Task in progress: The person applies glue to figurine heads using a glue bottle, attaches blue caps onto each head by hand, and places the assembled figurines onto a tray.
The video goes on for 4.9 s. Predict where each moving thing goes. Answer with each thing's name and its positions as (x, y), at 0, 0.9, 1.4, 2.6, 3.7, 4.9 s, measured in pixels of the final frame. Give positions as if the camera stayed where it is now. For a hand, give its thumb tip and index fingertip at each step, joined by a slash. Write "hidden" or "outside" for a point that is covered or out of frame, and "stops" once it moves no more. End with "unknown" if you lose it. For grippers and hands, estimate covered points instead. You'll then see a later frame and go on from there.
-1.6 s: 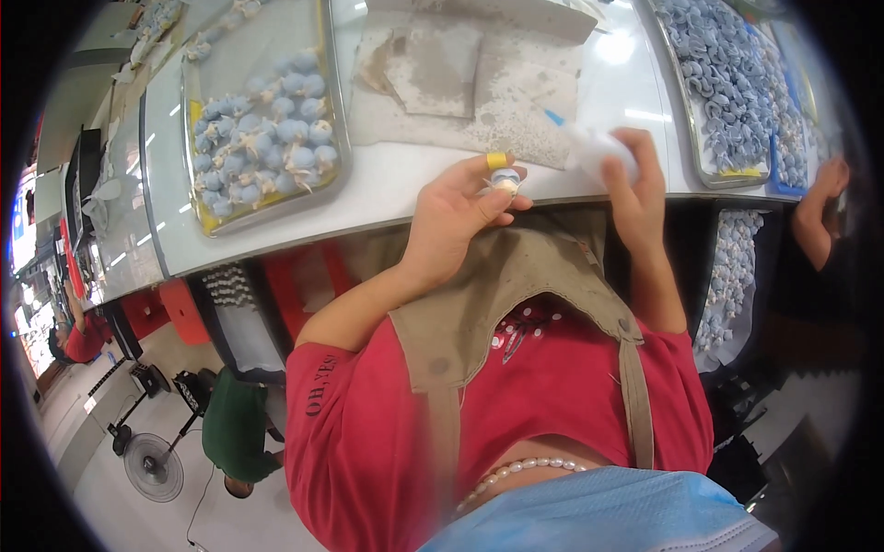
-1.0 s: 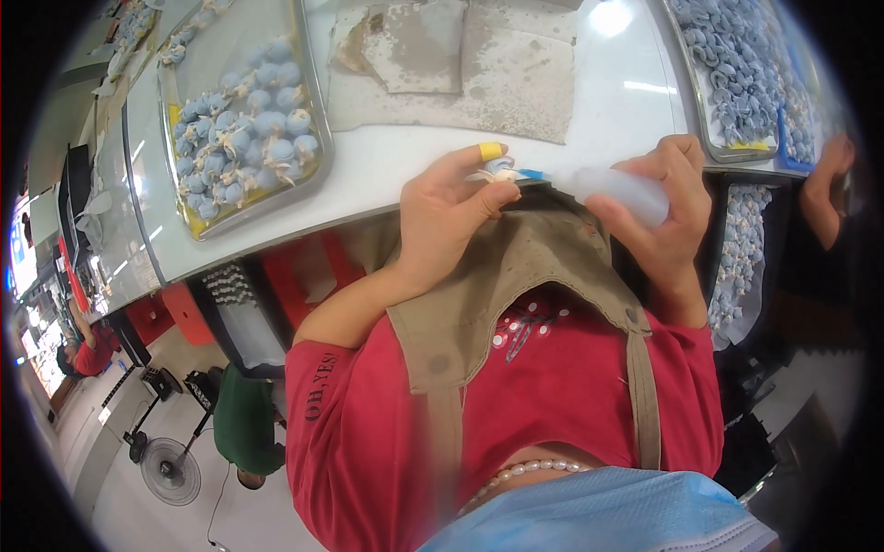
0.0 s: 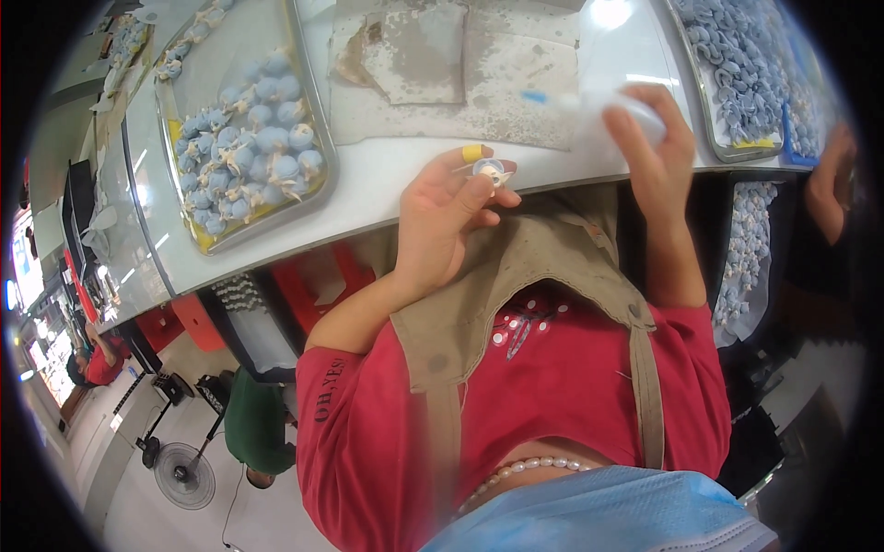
white glue bottle with blue nozzle: (619, 115) (552, 61) stops
small figurine head: (489, 172) (572, 198) (550, 189) (535, 178) (541, 191) (269, 55)
small blue cap: hidden hidden (751, 67) (538, 177) (541, 193) (270, 57)
left hand: (486, 179)/(485, 152) (565, 200)/(572, 174) (545, 196)/(547, 165) (542, 201)/(540, 156) (550, 207)/(546, 172) (252, 34)/(231, 31)
right hand: (602, 115)/(617, 102) (739, 60)/(744, 50) (742, 64)/(747, 49) (574, 192)/(560, 181) (566, 203)/(578, 175) (572, 147)/(576, 83)

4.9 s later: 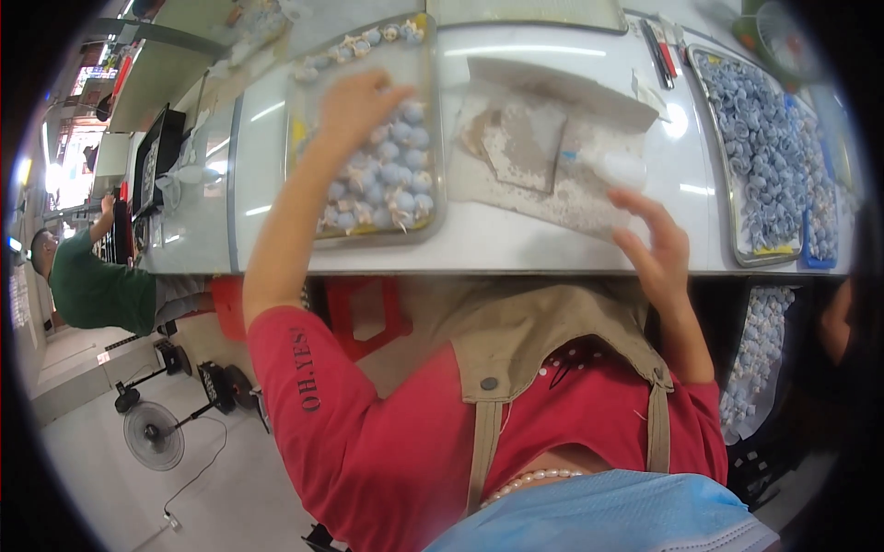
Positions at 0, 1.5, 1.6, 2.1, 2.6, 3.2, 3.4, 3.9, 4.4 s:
white glue bottle with blue nozzle: (613, 167) (673, 270) (669, 270) (659, 277) (648, 283) (652, 281) (649, 277) (614, 179) (610, 179)
small figurine head: (412, 32) (582, 256) (581, 252) (570, 257) (568, 260) (569, 259) (567, 258) (572, 259) (594, 265)
left hand: (402, 88)/(384, 77) (585, 254)/(593, 238) (577, 253)/(586, 233) (576, 271)/(573, 236) (574, 278)/(569, 247) (575, 272)/(568, 244) (575, 271)/(568, 243) (579, 275)/(578, 240) (604, 280)/(602, 247)
right hand: (616, 238)/(625, 194) (672, 270)/(684, 254) (667, 270)/(681, 255) (648, 279)/(665, 261) (629, 285)/(656, 266) (634, 282)/(660, 265) (632, 277)/(657, 263) (633, 183)/(644, 171) (756, 192)/(765, 188)

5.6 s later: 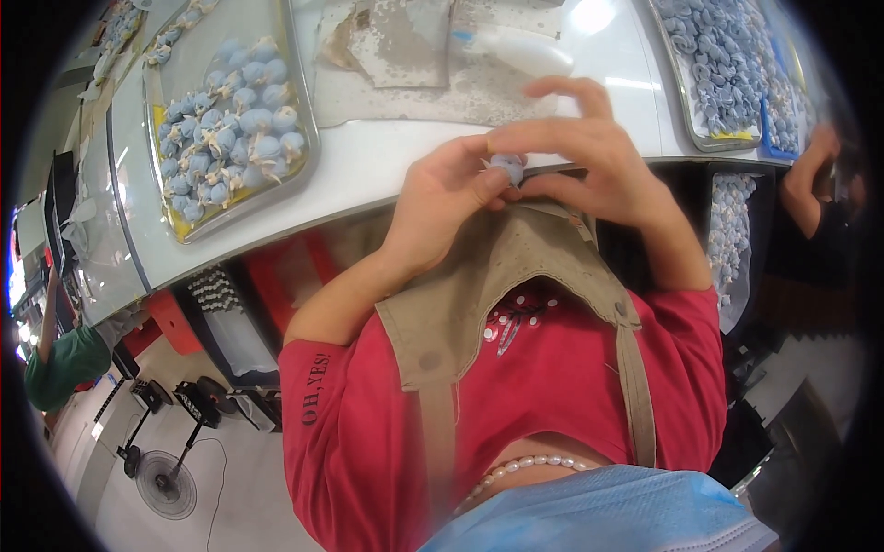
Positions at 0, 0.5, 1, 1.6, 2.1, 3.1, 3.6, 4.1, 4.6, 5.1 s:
white glue bottle with blue nozzle: (528, 52) (528, 52) (528, 52) (528, 52) (528, 52) (589, 92) (624, 192) (601, 190) (607, 187) (562, 70)
small figurine head: (506, 170) (507, 155) (558, 181) (549, 191) hidden hidden hidden hidden hidden hidden
small blue cap: (507, 168) (507, 157) (558, 183) (550, 194) hidden hidden hidden hidden hidden hidden
small figurine head: hidden hidden hidden hidden outside (505, 164) (505, 166) (494, 169) (498, 169) (495, 155)
left hand: (507, 175)/(508, 143) (511, 171)/(510, 131) (562, 203)/(569, 159) (541, 216)/(557, 177) outside (515, 169)/(501, 126) (515, 186)/(507, 144) (504, 188)/(498, 148) (504, 184)/(500, 145) (491, 165)/(496, 131)
right hand: (531, 182)/(516, 150) (534, 174)/(539, 152) (562, 221)/(541, 145) (553, 212)/(538, 134) (573, 113)/(566, 89) (580, 101)/(589, 80) (612, 192)/(641, 174) (577, 193)/(615, 174) (588, 185)/(625, 173) (562, 63)/(573, 54)

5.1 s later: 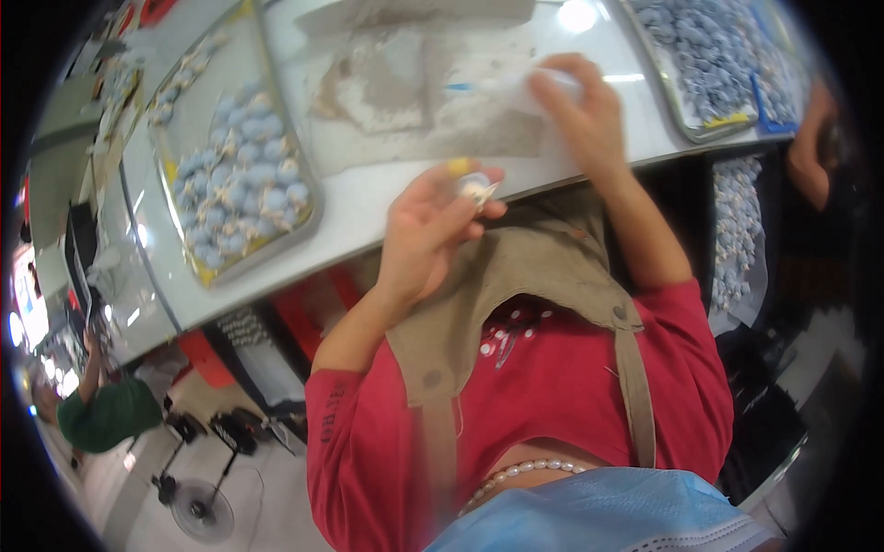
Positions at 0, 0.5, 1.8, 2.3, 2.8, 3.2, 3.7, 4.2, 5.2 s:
white glue bottle with blue nozzle: (536, 88) (500, 85) (500, 85) (500, 85) (500, 85) (500, 85) (500, 85) (500, 85) (527, 69)
small figurine head: (477, 189) (476, 176) (492, 184) (496, 187) (541, 202) (557, 219) (529, 237) hidden hidden
small blue cap: hidden (666, 35) (495, 190) (497, 189) (542, 206) (557, 222) (529, 240) hidden hidden
small figurine head: hidden (228, 10) hidden hidden hidden hidden hidden (236, 20) (498, 190)
left hand: (473, 200)/(476, 164) (471, 186)/(473, 147) (498, 200)/(487, 154) (503, 204)/(500, 169) (544, 221)/(545, 176) (559, 238)/(559, 200) (527, 259)/(533, 219) (241, 31)/(229, 31) (508, 203)/(496, 159)
right hand: (530, 85)/(542, 72) (675, 47)/(672, 36) (518, 198)/(516, 176) (524, 193)/(524, 186) (556, 211)/(562, 164) (562, 231)/(546, 185) (540, 252)/(517, 199) (551, 112)/(542, 85) (531, 86)/(545, 65)

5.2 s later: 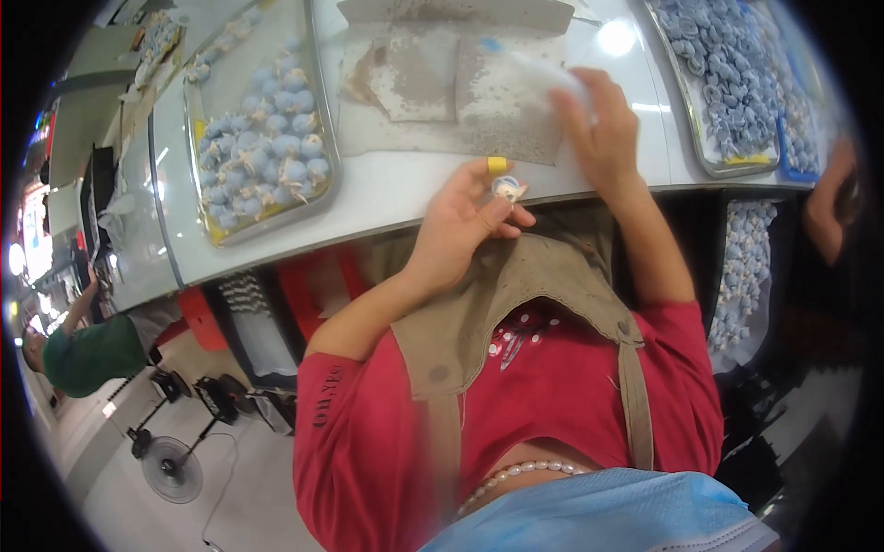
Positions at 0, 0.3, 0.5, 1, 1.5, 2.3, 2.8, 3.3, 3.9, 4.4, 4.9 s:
white glue bottle with blue nozzle: (552, 80) (610, 184) (619, 218) (587, 223) (595, 216) (517, 82) stops
small figurine head: (506, 189) (493, 183) (497, 188) (488, 195) (490, 195) (473, 178) (536, 197) (549, 213) (543, 209) (539, 206) (544, 222)
small blue cap: hidden hidden hidden hidden hidden hidden hidden hidden (722, 114) (627, 170) (546, 226)
left hand: (514, 205)/(510, 162) (500, 199)/(493, 162) (504, 206)/(493, 166) (496, 215)/(486, 173) (497, 209)/(490, 172) (466, 194)/(476, 155) (534, 204)/(539, 176) (547, 218)/(553, 192) unknown
right hand: (552, 96)/(569, 78) (603, 189)/(614, 180) (601, 225)/(628, 204) (558, 227)/(591, 214) (570, 216)/(608, 210) (649, 68)/(660, 60) (726, 101)/(735, 100) (743, 118)/(747, 110) (730, 121)/(727, 101) (641, 178)/(633, 150) (579, 226)/(543, 206)

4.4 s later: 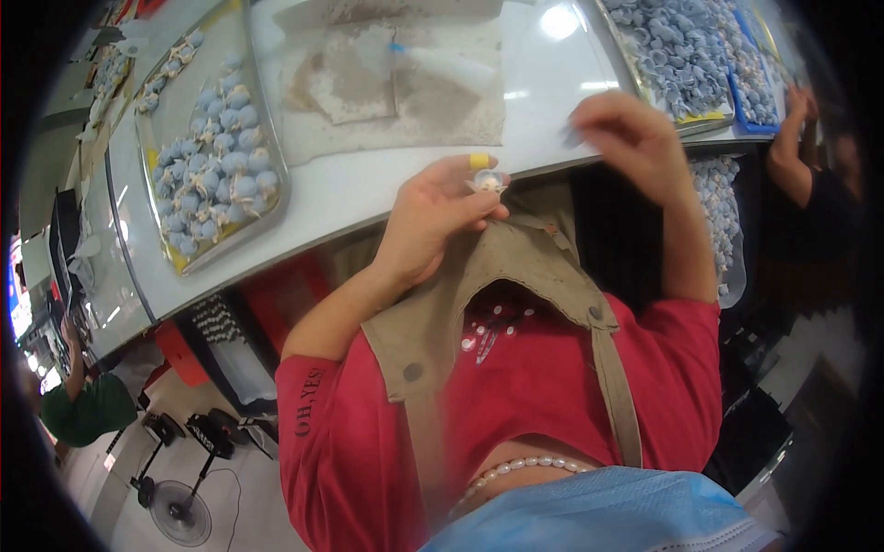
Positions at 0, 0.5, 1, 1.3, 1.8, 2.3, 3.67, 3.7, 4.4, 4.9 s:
white glue bottle with blue nozzle: (453, 66) (453, 66) (453, 66) (453, 66) (453, 66) (453, 66) (453, 66) (453, 66) (453, 66) (471, 63)
small figurine head: (488, 182) (495, 197) (472, 178) (473, 170) (476, 169) (469, 171) (507, 203) (508, 207) hidden hidden
small blue cap: (573, 134) (496, 197) (468, 181) (470, 175) (481, 174) (469, 174) (507, 205) (509, 209) hidden hidden
small figurine head: hidden hidden hidden hidden hidden hidden hidden hidden (175, 33) (269, 51)
left hand: (490, 195)/(492, 162) (495, 219)/(504, 182) (484, 196)/(478, 157) (490, 196)/(475, 149) (482, 191)/(472, 147) (479, 186)/(470, 148) (506, 221)/(516, 188) (505, 223)/(516, 189) (199, 30)/(187, 30) (268, 59)/(281, 35)
right hand: (589, 139)/(577, 112) (531, 193)/(488, 176) (502, 203)/(499, 180) (491, 200)/(491, 177) (504, 189)/(501, 165) (498, 187)/(494, 177) (512, 226)/(494, 172) (512, 226)/(493, 170) (522, 114)/(514, 85) (470, 86)/(488, 38)

